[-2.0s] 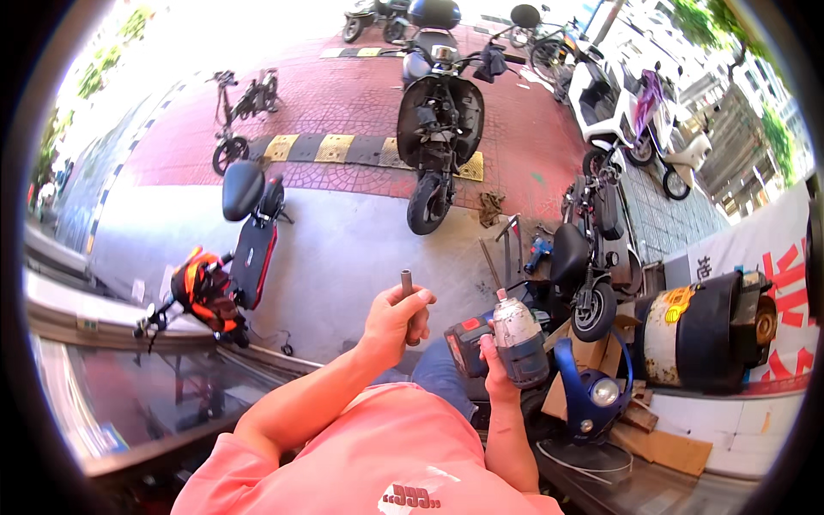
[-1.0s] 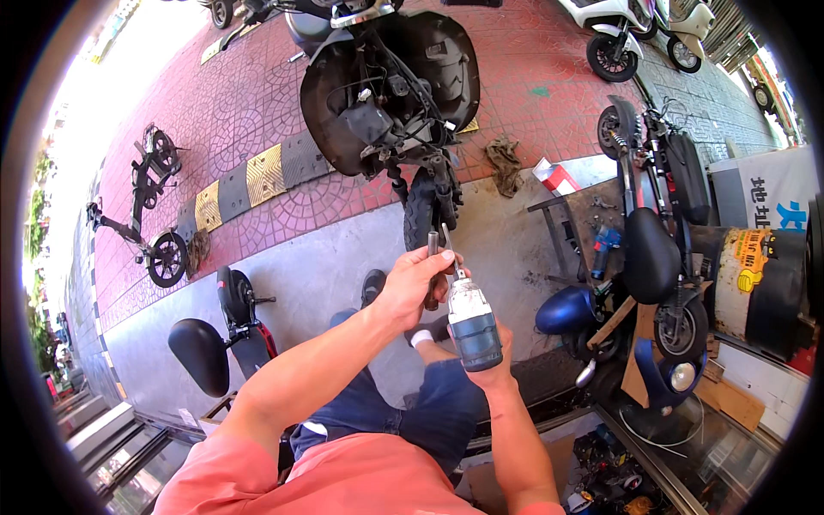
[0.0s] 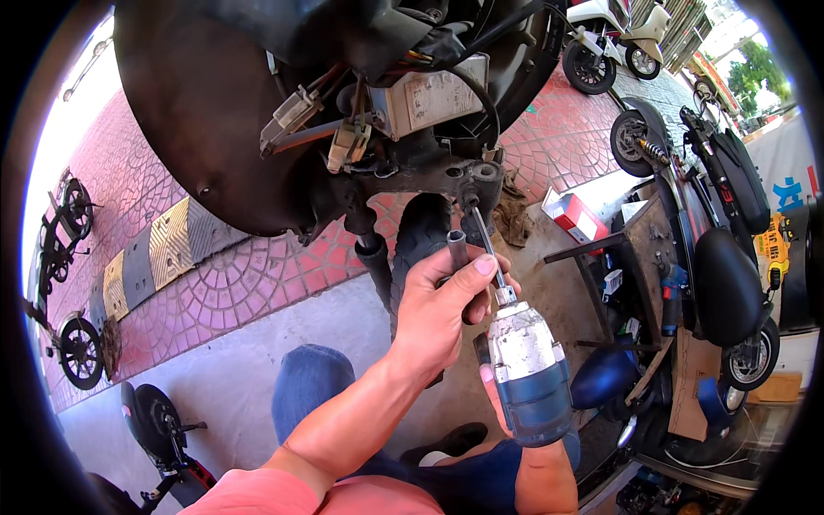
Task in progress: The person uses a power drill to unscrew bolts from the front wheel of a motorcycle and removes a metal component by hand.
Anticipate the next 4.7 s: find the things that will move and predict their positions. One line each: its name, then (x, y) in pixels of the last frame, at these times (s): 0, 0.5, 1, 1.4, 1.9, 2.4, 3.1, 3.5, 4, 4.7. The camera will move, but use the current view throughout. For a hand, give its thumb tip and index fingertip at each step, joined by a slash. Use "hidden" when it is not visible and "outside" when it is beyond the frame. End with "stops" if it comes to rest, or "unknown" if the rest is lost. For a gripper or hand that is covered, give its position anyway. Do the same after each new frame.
blue and silver cordless impact wrench: (528, 373) (506, 381) (556, 384) (541, 385) (544, 373) (547, 363) (539, 367) (531, 377) (539, 390) (546, 363)
long steel socket: (460, 263) (453, 266) (465, 267) (471, 255) (468, 270) (467, 270) (465, 275) (469, 280) (476, 295) (470, 273)
long thin driver bit: (487, 242) (476, 257) (506, 268) (501, 263) (496, 252) (495, 247) (497, 258) (492, 260) (505, 276) (493, 242)
left hand: (489, 260)/(502, 265) (480, 266)/(489, 277) (481, 252)/(503, 259) (486, 243)/(508, 251) (475, 239)/(508, 247) (475, 238)/(502, 243) (475, 244)/(502, 254) (480, 253)/(507, 257) (493, 274)/(514, 277) (489, 251)/(511, 253)
right hand: (485, 374)/(499, 342) (463, 376)/(475, 349) (534, 373)/(545, 342) (489, 377)/(503, 352) (487, 380)/(505, 351) (490, 377)/(505, 351) (482, 385)/(493, 363) (477, 387)/(490, 375) (482, 400)/(498, 370) (486, 376)/(499, 346)

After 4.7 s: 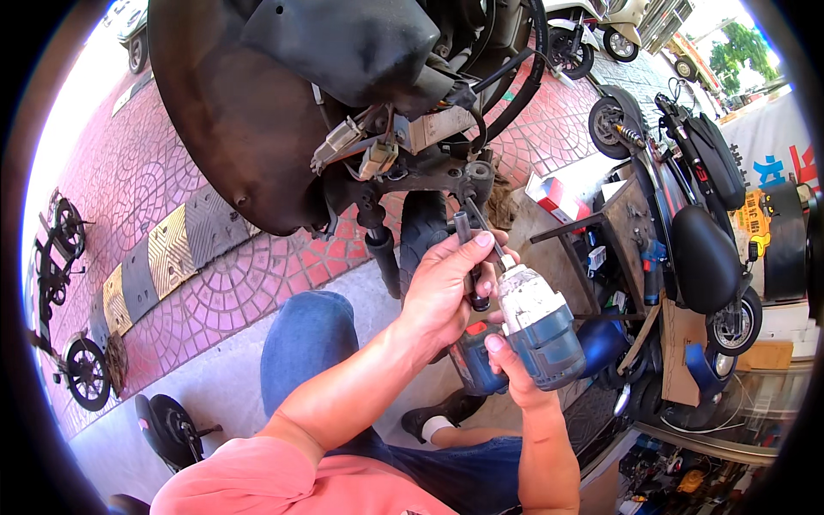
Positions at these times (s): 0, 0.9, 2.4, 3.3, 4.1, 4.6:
blue and silver cordless impact wrench: (538, 327) (562, 330) (549, 341) (567, 353) (563, 351) (554, 356)
long steel socket: (470, 255) (484, 252) (481, 251) (485, 275) (487, 265) (485, 261)
long thin driver bit: (485, 228) (503, 233) (498, 233) (508, 275) (511, 263) (504, 249)
left hand: (485, 236)/(502, 237) (494, 233)/(515, 237) (494, 235)/(515, 243) (500, 264)/(518, 273) (500, 251)/(523, 260) (496, 248)/(523, 260)
right hand: (489, 341)/(497, 316) (511, 344)/(520, 313) (495, 367)/(513, 328) (517, 360)/(534, 333) (513, 359)/(526, 336) (518, 355)/(532, 331)

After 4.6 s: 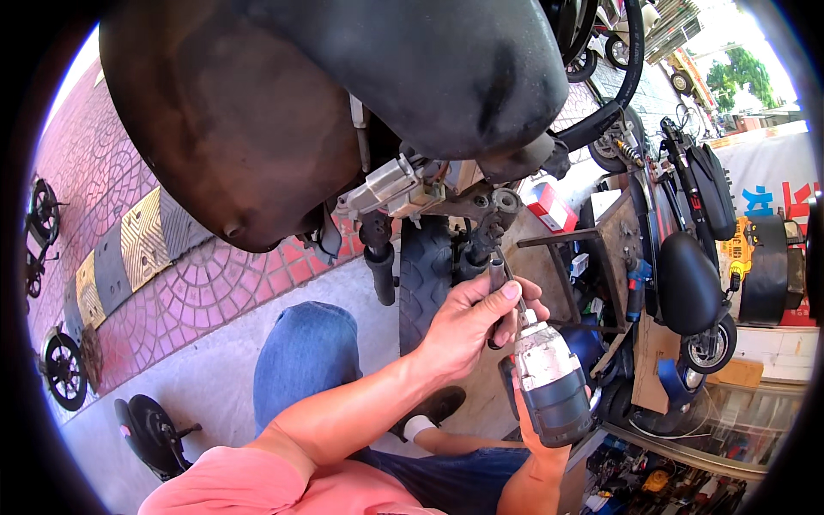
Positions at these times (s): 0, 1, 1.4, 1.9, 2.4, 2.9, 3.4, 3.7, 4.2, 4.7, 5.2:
blue and silver cordless impact wrench: (551, 384) (554, 370) (542, 389) (585, 343) (631, 309) (640, 327) (648, 345) (641, 361) (584, 323) (564, 313) (565, 316)
long steel socket: (497, 294) (498, 291) (487, 317) (385, 327) (385, 315) (399, 306) (424, 296) (461, 270) (488, 269) (491, 260) (493, 254)
long thin driver bit: (510, 274) (512, 275) (487, 287) (548, 247) (638, 237) (649, 279) (655, 296) (638, 300) (529, 254) (486, 221) (483, 213)
black scooter front wheel with fork: (425, 277) (425, 277) (425, 277) (425, 277) (423, 301) (426, 304) (439, 295) (463, 280) (437, 275) (424, 277) (424, 277)
left hand: (511, 283)/(534, 294) (515, 280)/(534, 298) (507, 316)/(518, 329) (406, 324)/(404, 338) (407, 308)/(404, 322) (423, 299)/(417, 311) (451, 290)/(440, 301) (487, 267)/(480, 278) (516, 274)/(513, 284) (518, 262)/(525, 276) (515, 253)/(523, 272)
right hand: (517, 381)/(531, 359) (507, 379)/(523, 356) (504, 393)/(515, 371) (543, 351)/(556, 323) (598, 300)/(610, 290) (603, 320)/(618, 304) (618, 336)/(622, 320) (611, 365)/(609, 333) (543, 337)/(548, 306) (522, 321)/(525, 295) (518, 323)/(526, 299)

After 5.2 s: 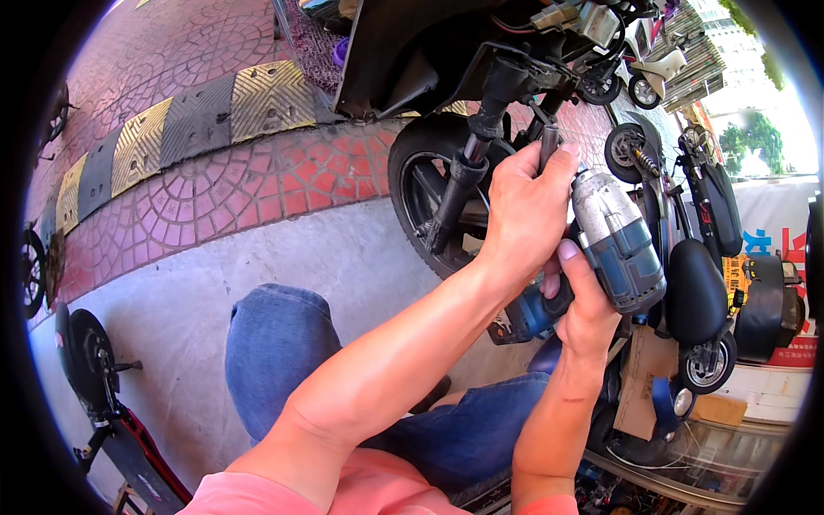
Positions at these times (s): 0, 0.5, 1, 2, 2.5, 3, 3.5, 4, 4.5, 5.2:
blue and silver cordless impact wrench: (617, 242) (636, 241) (631, 235) (620, 230) (623, 225) (629, 239) (639, 238) (644, 224) stops
long steel socket: (548, 149) (553, 140) (552, 138) (540, 132) (543, 129) (550, 139) (565, 137) (562, 130) (561, 128) (558, 124)
left hand: (575, 147)/(578, 178) (573, 129)/(585, 156) (571, 124)/(587, 156) (560, 125)/(572, 149) (564, 126)/(573, 148) (572, 138)/(590, 162) (584, 131)/(600, 152) (582, 127)/(596, 149) (577, 123)/(594, 147) (574, 120)/(592, 142)
right hand: (564, 247)/(571, 223) (584, 255)/(594, 239) (575, 248)/(578, 238) (565, 240)/(570, 230) (565, 238)/(569, 225) (569, 254)/(570, 240) (584, 244)/(576, 244) (591, 239)/(584, 230) (592, 243)/(594, 240) (590, 236)/(589, 232)

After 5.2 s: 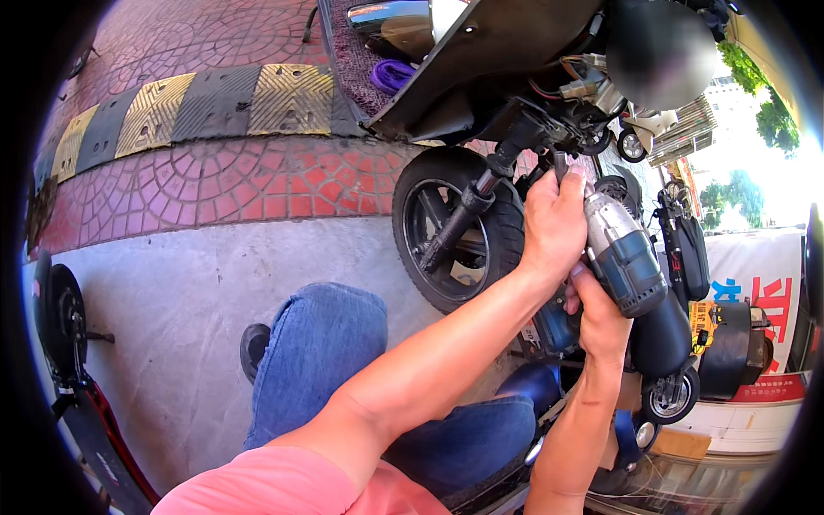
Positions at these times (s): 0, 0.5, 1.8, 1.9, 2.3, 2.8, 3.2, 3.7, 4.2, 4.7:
blue and silver cordless impact wrench: (623, 255) (612, 258) (624, 257) (639, 282) (604, 342) (615, 351) (607, 342) (594, 323) (598, 344) (533, 343)
long steel socket: (560, 170) (555, 165) (566, 173) (592, 190) (596, 270) (558, 285) (537, 304) (475, 310) (504, 283) (541, 250)
long thin driver bit: hidden hidden hidden hidden hidden hidden (626, 284) (620, 254) (622, 271) (525, 253)
black scooter front wheel with fork: (457, 229) (457, 229) (457, 229) (457, 229) (457, 229) (457, 230) (447, 229) (435, 236) (482, 256) (482, 256)
left hand: (574, 168)/(585, 188) (570, 168)/(580, 189) (579, 169)/(578, 196) (604, 186)/(601, 211) (605, 271)/(587, 282) (566, 296)/(551, 296) (537, 313)/(520, 310) (486, 319)/(464, 318) (521, 271)/(513, 287) (547, 265)/(549, 260)
right hand: (576, 263)/(575, 259) (564, 272)/(571, 260) (572, 280)/(579, 256) (581, 301)/(594, 271) (562, 343)/(584, 313) (592, 339)/(600, 330) (583, 332)/(595, 323) (569, 314)/(584, 300) (576, 338)/(576, 333) (509, 359)/(523, 340)

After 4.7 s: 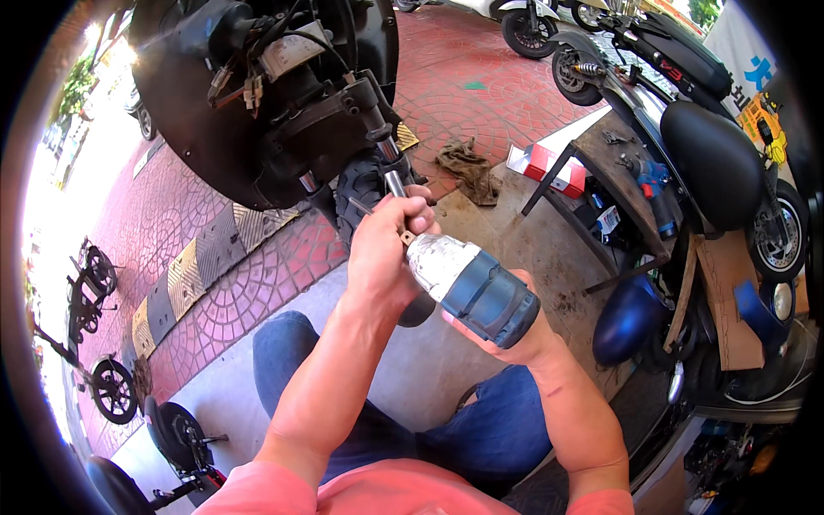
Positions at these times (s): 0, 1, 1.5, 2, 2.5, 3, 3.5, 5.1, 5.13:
blue and silver cordless impact wrench: (471, 288) (489, 278) (510, 239) (550, 231) (512, 225) (504, 196) (504, 187) (509, 200) (509, 199)
long steel socket: (398, 193) (361, 211) (398, 184) (471, 199) (452, 210) (444, 200) (446, 199) (447, 205) (446, 205)
long thin driver bit: (367, 211) (342, 223) (388, 206) (335, 269) (337, 210) (332, 223) (333, 233) stops
left hand: (418, 200)/(424, 193) (315, 165)/(323, 196) (372, 161)/(376, 166) (383, 268)/(401, 261) (361, 239)/(373, 250) (356, 252)/(367, 262) (359, 261)/(368, 269) stops
right hand: (449, 320)/(448, 292) (448, 315)/(447, 271) (473, 280)/(477, 224) (531, 255)/(528, 238) (502, 249)/(502, 239) (499, 224)/(498, 222) (507, 218)/(503, 210) (507, 223)/(503, 222) (506, 223)/(502, 221)

